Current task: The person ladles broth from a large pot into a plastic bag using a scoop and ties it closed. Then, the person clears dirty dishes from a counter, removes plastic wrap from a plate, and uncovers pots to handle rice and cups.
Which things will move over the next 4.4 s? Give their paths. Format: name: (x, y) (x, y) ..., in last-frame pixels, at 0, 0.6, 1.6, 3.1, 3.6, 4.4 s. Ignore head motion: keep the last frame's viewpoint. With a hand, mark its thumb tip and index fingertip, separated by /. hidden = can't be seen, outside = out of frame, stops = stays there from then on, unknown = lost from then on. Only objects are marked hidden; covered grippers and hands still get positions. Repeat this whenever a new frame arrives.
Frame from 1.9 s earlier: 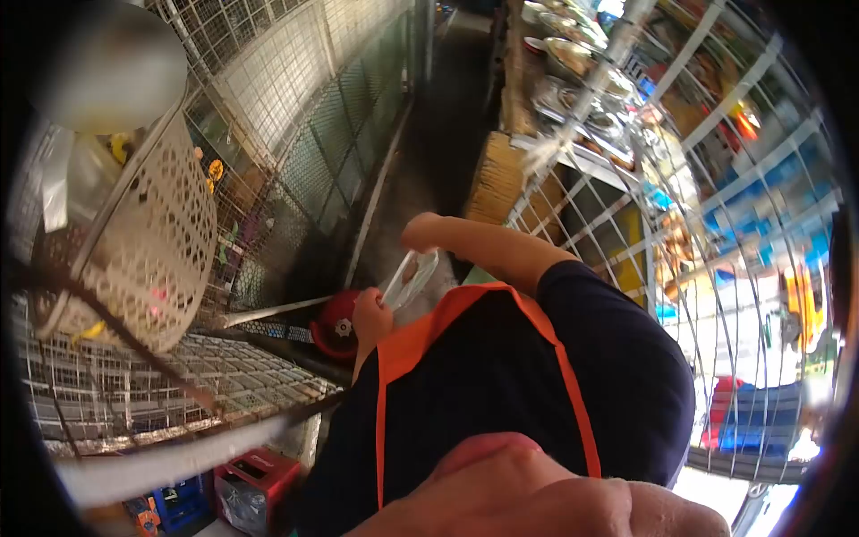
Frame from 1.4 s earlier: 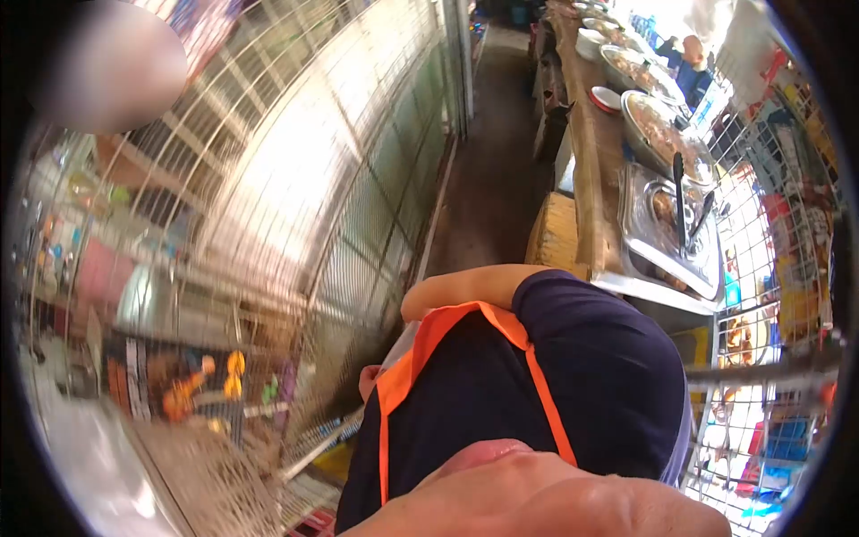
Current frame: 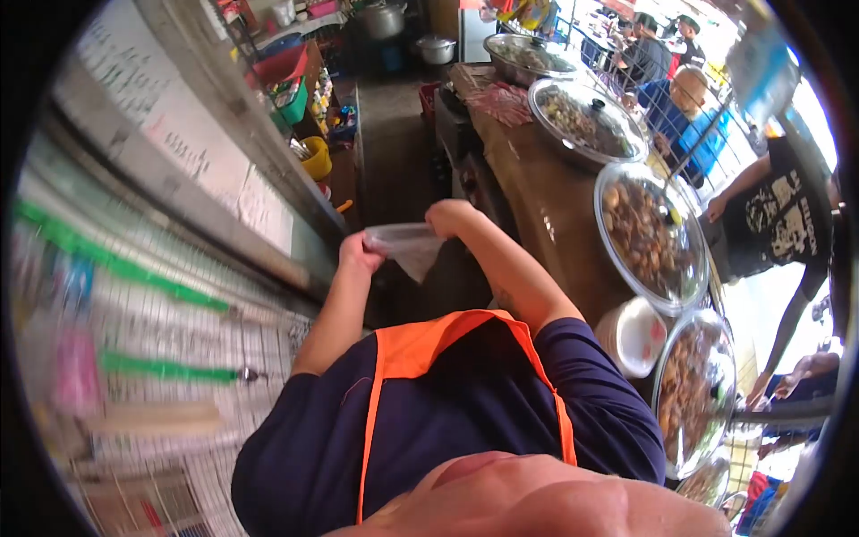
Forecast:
small clear plastic broth bag: (407, 247) (384, 76) (368, 28) (326, 3) stops
large metal pot lid: (384, 7) (384, 7) (384, 7) (376, 10) outside outside
left hand: (368, 231)/(368, 230) (359, 67)/(369, 68) (360, 24)/(363, 25) (316, 2)/(317, 4) stops
right hand: (442, 231)/(435, 229) (398, 62)/(398, 61) (384, 26)/(373, 23) (377, 4)/(376, 5) outside outside

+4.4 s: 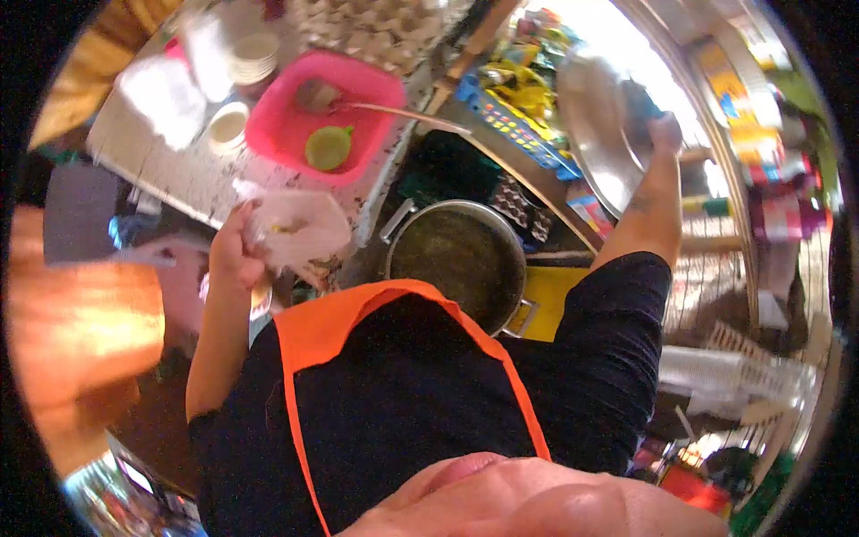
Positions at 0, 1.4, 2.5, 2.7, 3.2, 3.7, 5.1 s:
small clear plastic broth bag: (295, 228) (302, 221) (457, 243) (464, 244) (476, 270) (467, 261) (470, 248)
large metal pot lid: (611, 132) (630, 198) stops
green plastic scoop: (327, 148) (437, 192) (470, 267) (498, 270) (510, 265) (509, 256) (530, 259)
left hand: (245, 206)/(254, 201) (259, 178)/(271, 179) (451, 210)/(454, 213) (460, 213)/(461, 216) (488, 238)/(487, 239) (479, 233)/(478, 234) (469, 227)/(465, 229)
right hand: (654, 118)/(659, 113) (458, 211)/(457, 209) (474, 284)/(470, 287) (499, 293)/(494, 295) (515, 293)/(510, 292) (507, 293)/(510, 296) (532, 287)/(525, 288)

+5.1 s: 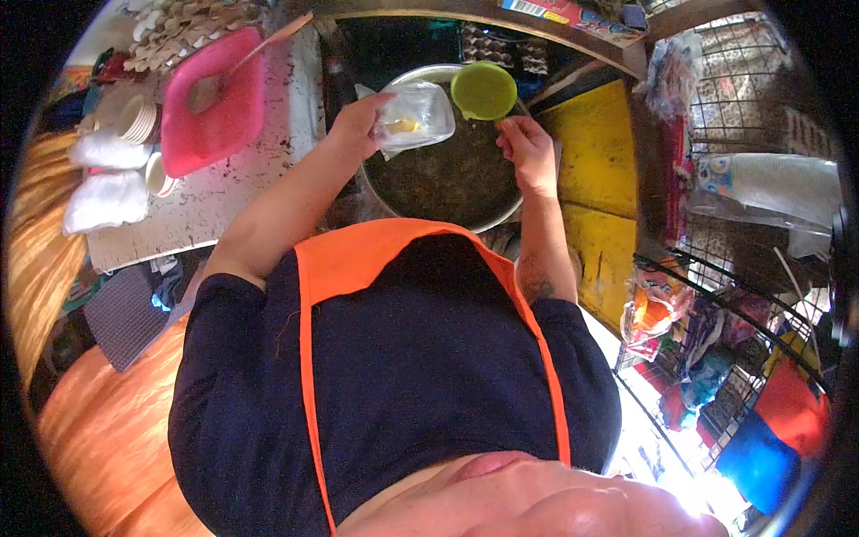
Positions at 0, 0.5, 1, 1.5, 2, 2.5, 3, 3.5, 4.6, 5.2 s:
small clear plastic broth bag: (412, 117) (410, 117) (376, 113) (233, 167) (190, 205) (196, 204) (202, 209) (188, 212) (197, 204) (180, 211)
large metal pot lid: outside outside outside outside outside outside outside (592, 87) (452, 145) (459, 128)
green plastic scoop: (483, 91) (442, 84) (442, 73) (473, 124) (220, 107) (228, 123) stops
left hand: (393, 97)/(394, 101) (399, 84)/(410, 84) (355, 89)/(371, 91) (195, 147)/(214, 139) (156, 205)/(167, 194) (163, 215)/(173, 203) (165, 222)/(175, 208) (155, 219)/(167, 204) (159, 210)/(172, 196) (154, 214)/(161, 206)
right hand: (505, 123)/(499, 127) (456, 118)/(460, 121) (459, 101)/(452, 107) (460, 142)/(469, 145) (224, 118)/(237, 111) unknown

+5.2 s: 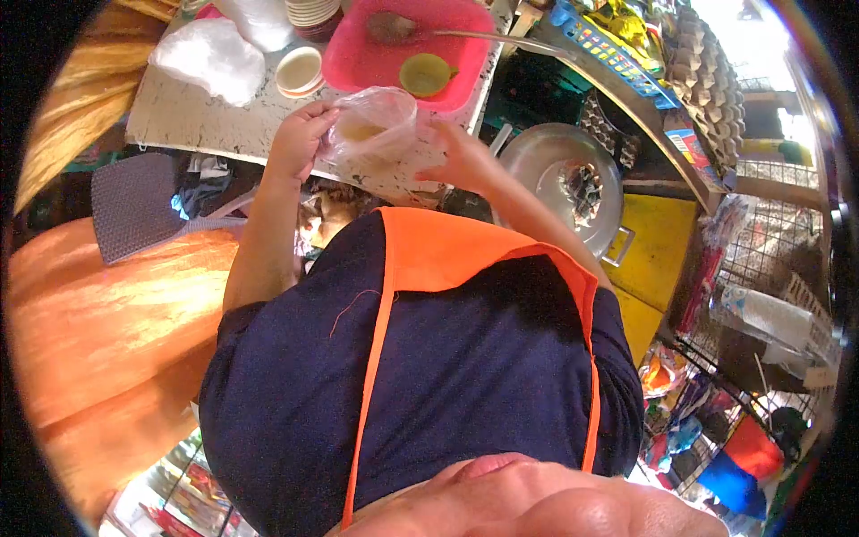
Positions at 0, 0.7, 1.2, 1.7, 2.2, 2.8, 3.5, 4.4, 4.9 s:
small clear plastic broth bag: (369, 128) (332, 132) (369, 151) (357, 157) (520, 387) (478, 486) (433, 529) outside outside
left hand: (334, 109)/(342, 105) (359, 157)/(365, 119) (381, 133)/(384, 120) (367, 143)/(367, 125) (564, 380)/(557, 385) (488, 483)/(489, 483) (432, 532)/(431, 533) outside outside
right hand: (425, 170)/(435, 125) (321, 125)/(326, 115) (347, 128)/(337, 117) (379, 159)/(394, 154) (550, 375)/(555, 349) (478, 491)/(479, 488) (427, 533)/(427, 532) outside outside

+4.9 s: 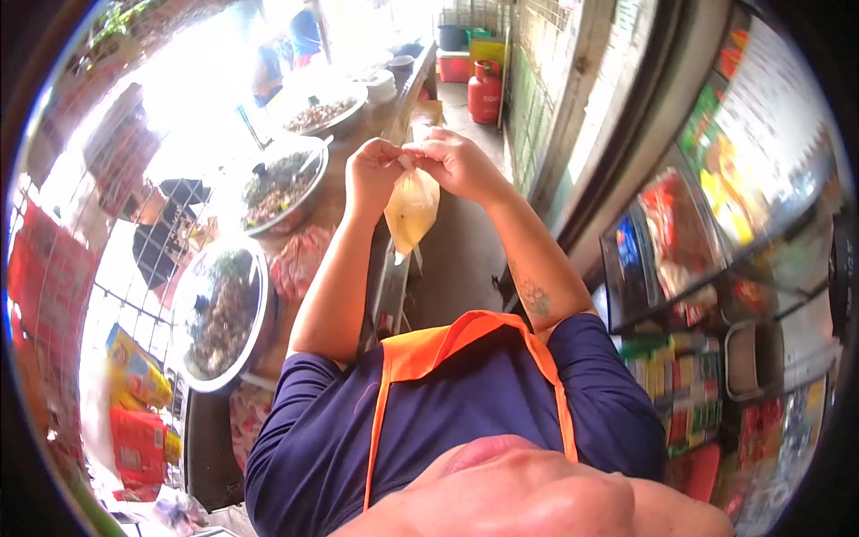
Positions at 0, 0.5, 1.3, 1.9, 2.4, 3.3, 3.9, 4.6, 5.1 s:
small clear plastic broth bag: (411, 208) (401, 89) (350, 69) (376, 36) (457, 26) (469, 21) (455, 17) (440, 19) (425, 16)
translucent white plastic carrier bag: hidden hidden hidden (409, 24) (472, 15) (482, 17) (463, 11) (445, 14) (425, 12)
left hand: (410, 159)/(405, 156) (397, 62)/(391, 60) (340, 50)/(344, 53) (370, 21)/(371, 23) (458, 13)/(460, 14) (473, 13)/(474, 13) (458, 12)/(457, 12) (440, 14)/(439, 14) (424, 11)/(424, 13)
right hand: (415, 163)/(409, 150) (403, 57)/(410, 56) (297, 4)/(299, 9) (435, 14)/(434, 13) (494, 24)/(493, 20) (479, 8)/(478, 6) (469, 7)/(464, 6) (441, 8)/(442, 9) (421, 12)/(422, 12)

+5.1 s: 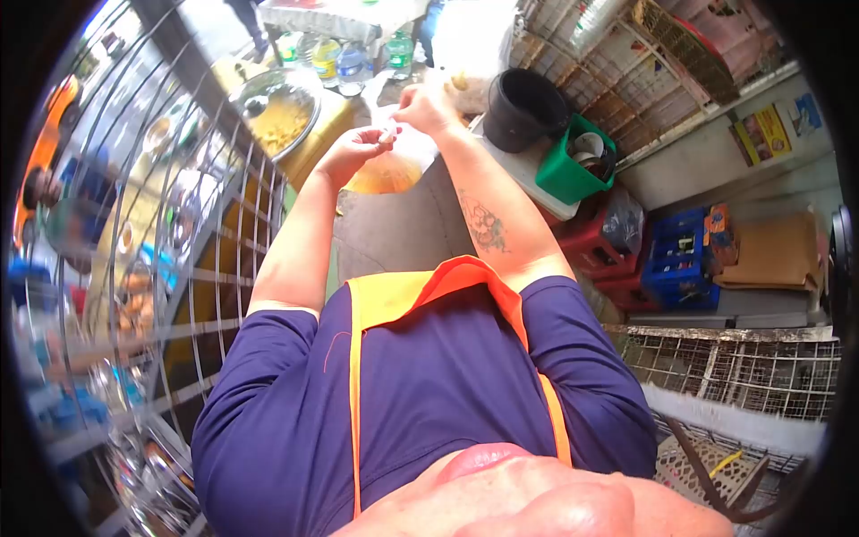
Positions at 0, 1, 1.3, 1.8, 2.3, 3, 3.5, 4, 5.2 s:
small clear plastic broth bag: (384, 172) (443, 48) (409, 29) (345, 9) outside (239, 33) (208, 52) (214, 66) (232, 59)
translucent white plastic carrier bag: (407, 128) (483, 25) outside outside outside (221, 26) (185, 64) (205, 70) (227, 62)
left hand: (390, 143)/(396, 139) (434, 40)/(435, 43) (406, 19)/(405, 19) (342, 5)/(339, 6) outside (233, 37)/(232, 34) (203, 57)/(200, 57) (210, 69)/(206, 76) (242, 63)/(238, 68)
right hand: (393, 119)/(402, 109) (500, 18)/(507, 21) (403, 11)/(408, 9) outside outside (232, 20)/(229, 20) (188, 62)/(183, 60) (190, 75)/(193, 77) (198, 105)/(193, 114)

